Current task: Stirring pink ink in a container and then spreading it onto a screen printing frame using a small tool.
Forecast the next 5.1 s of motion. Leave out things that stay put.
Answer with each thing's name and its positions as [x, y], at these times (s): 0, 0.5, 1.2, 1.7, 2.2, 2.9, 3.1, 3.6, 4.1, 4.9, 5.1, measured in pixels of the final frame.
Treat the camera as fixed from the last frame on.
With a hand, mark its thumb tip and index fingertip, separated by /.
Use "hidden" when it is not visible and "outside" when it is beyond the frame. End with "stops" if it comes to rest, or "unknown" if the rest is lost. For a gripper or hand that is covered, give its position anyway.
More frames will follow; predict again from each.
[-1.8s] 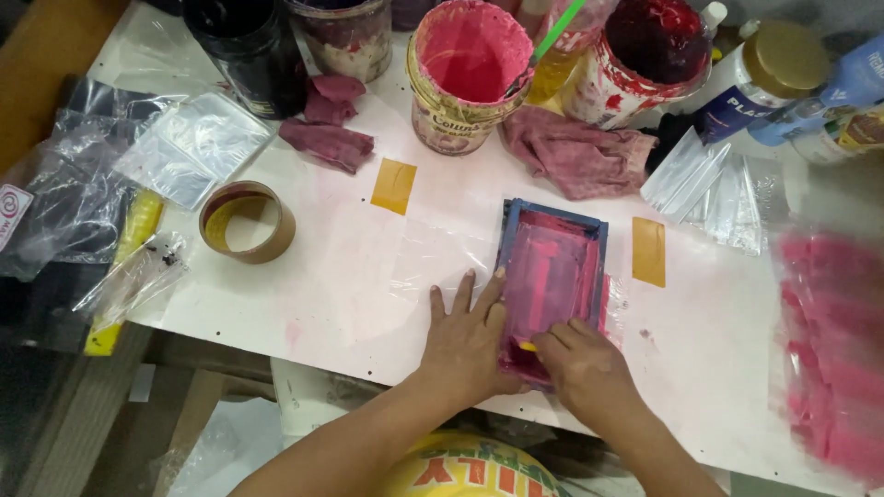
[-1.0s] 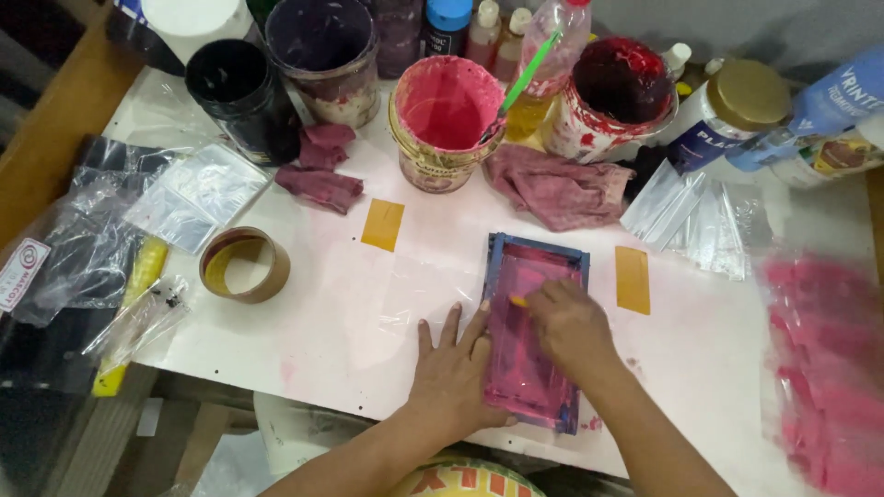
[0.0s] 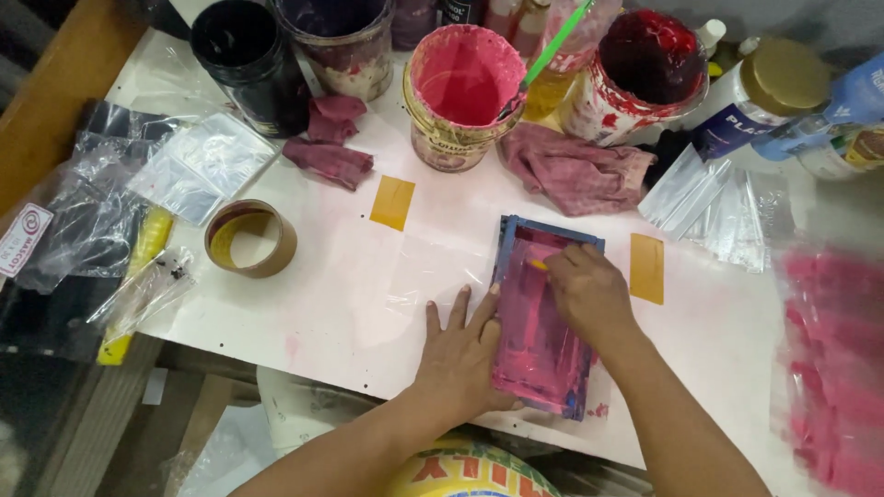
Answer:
small yellow squeegee: [540, 265] [529, 344] [525, 332] [553, 323] [545, 264] [522, 343] [520, 359] [549, 258] [546, 251] [551, 304] [560, 254]
right hand: [556, 267]/[555, 276] [533, 351]/[540, 361] [540, 341]/[529, 330] [572, 332]/[559, 328] [559, 272]/[548, 260] [553, 362]/[527, 340] [509, 393]/[524, 355] [565, 269]/[556, 261] [555, 259]/[553, 250] [561, 314]/[553, 296] [565, 263]/[570, 262]

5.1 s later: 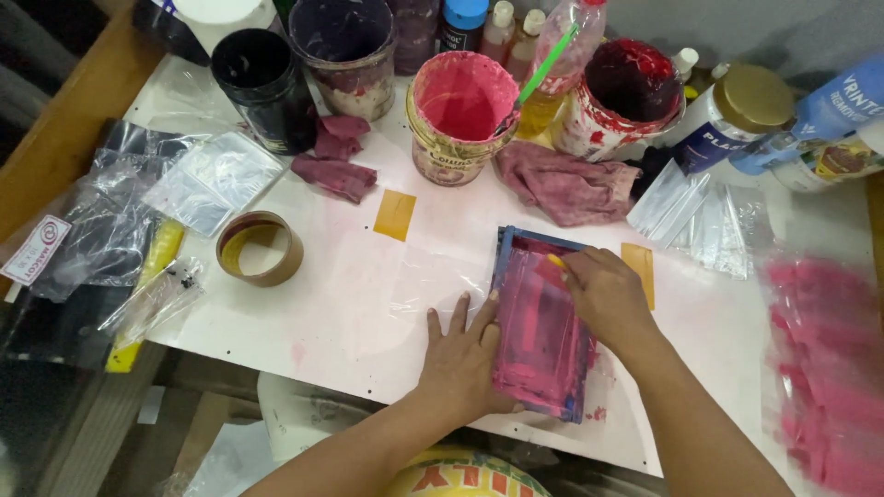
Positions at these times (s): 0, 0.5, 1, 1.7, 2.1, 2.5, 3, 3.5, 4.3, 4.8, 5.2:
small yellow squeegee: [555, 261] [544, 258] [519, 372] [542, 263] [535, 256] [520, 387] [545, 261] [542, 256] [529, 370] [542, 264] [543, 253]
right hand: [560, 269]/[565, 268] [559, 266]/[549, 260] [532, 387]/[527, 366] [558, 271]/[546, 263] [555, 260]/[542, 254] [513, 396]/[526, 384] [557, 269]/[556, 267] [556, 265]/[548, 258] [531, 380]/[520, 368] [552, 272]/[545, 264] [555, 261]/[545, 255]

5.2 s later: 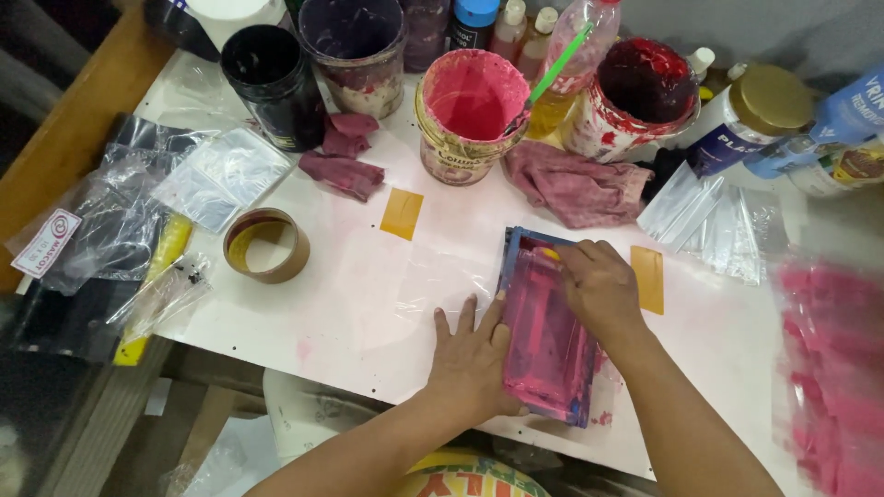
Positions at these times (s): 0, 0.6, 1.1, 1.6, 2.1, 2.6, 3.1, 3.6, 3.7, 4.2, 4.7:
small yellow squeegee: [551, 254] [528, 388] [578, 258] [556, 259] [539, 314] [549, 357] [555, 267] [546, 259] [546, 266] [535, 370] [552, 273]
right hand: [564, 262]/[554, 255] [542, 393]/[536, 392] [587, 269]/[591, 283] [569, 266]/[561, 259] [558, 317]/[544, 311] [555, 364]/[550, 364] [563, 277]/[561, 269] [562, 268]/[550, 256] [565, 273]/[548, 263] [545, 382]/[536, 365] [561, 281]/[559, 271]

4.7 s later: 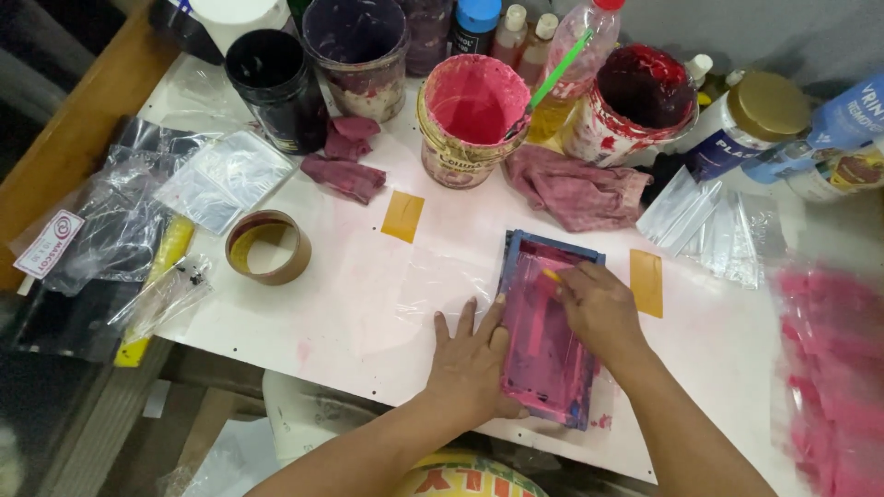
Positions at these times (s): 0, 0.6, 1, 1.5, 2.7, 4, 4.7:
small yellow squeegee: [551, 276] [538, 249] [528, 257] [508, 383] [555, 257] [554, 268] [525, 384]
left hand: [529, 415]/[505, 324] [527, 415]/[504, 327] [528, 415]/[503, 301] [527, 417]/[499, 301] [531, 418]/[508, 303] stops
right hand: [560, 284]/[557, 275] [552, 254]/[543, 251] [543, 262]/[536, 261] [527, 391]/[514, 384] [569, 263]/[559, 260] [564, 273]/[558, 266] [525, 404]/[530, 386]

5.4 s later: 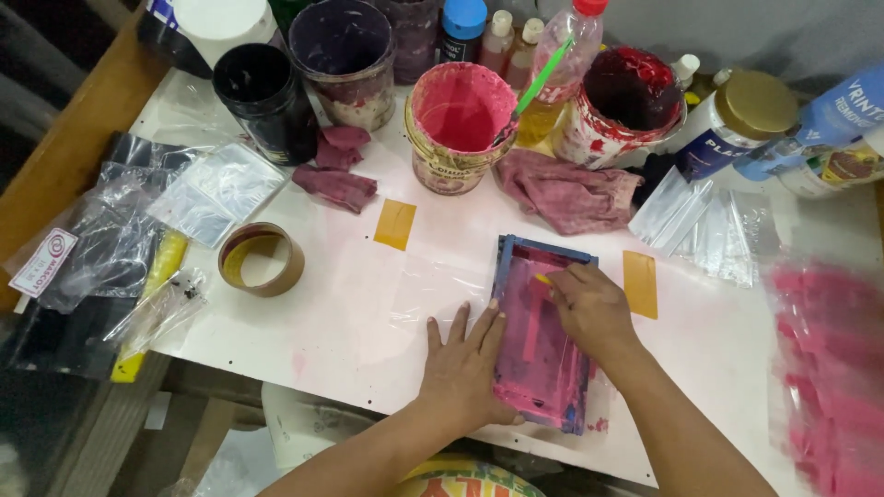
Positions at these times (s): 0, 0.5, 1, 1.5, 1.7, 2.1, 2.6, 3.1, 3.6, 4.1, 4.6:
small yellow squeegee: [543, 280] [541, 282] [540, 357] [541, 283] [547, 269] [530, 289] [548, 308] [546, 274] [541, 276] [527, 394] [541, 290]
right hand: [551, 287]/[548, 281] [557, 285]/[544, 279] [546, 367]/[541, 353] [552, 288]/[547, 282] [557, 276]/[552, 268] [552, 293]/[531, 285] [559, 317]/[554, 301] [557, 283]/[550, 274] [548, 280]/[542, 271] [544, 397]/[535, 400] [548, 295]/[545, 289]

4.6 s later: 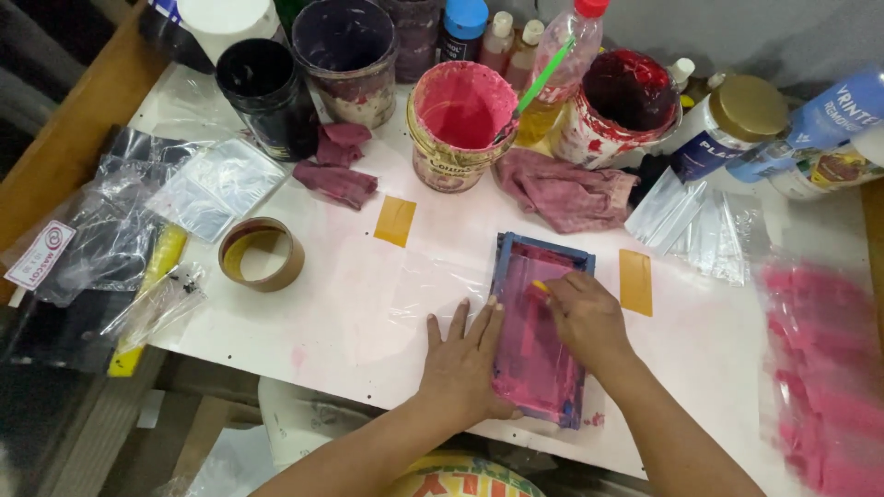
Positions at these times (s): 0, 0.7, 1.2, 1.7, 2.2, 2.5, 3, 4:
small yellow squeegee: [540, 287] [538, 267] [533, 363] [543, 270] [546, 251] [528, 299] [548, 313] [540, 262]
right hand: [547, 292]/[543, 286] [553, 272]/[546, 270] [539, 374]/[530, 359] [553, 275]/[548, 269] [562, 259]/[549, 249] [539, 306]/[531, 300] [554, 324]/[547, 308] [553, 267]/[552, 268]

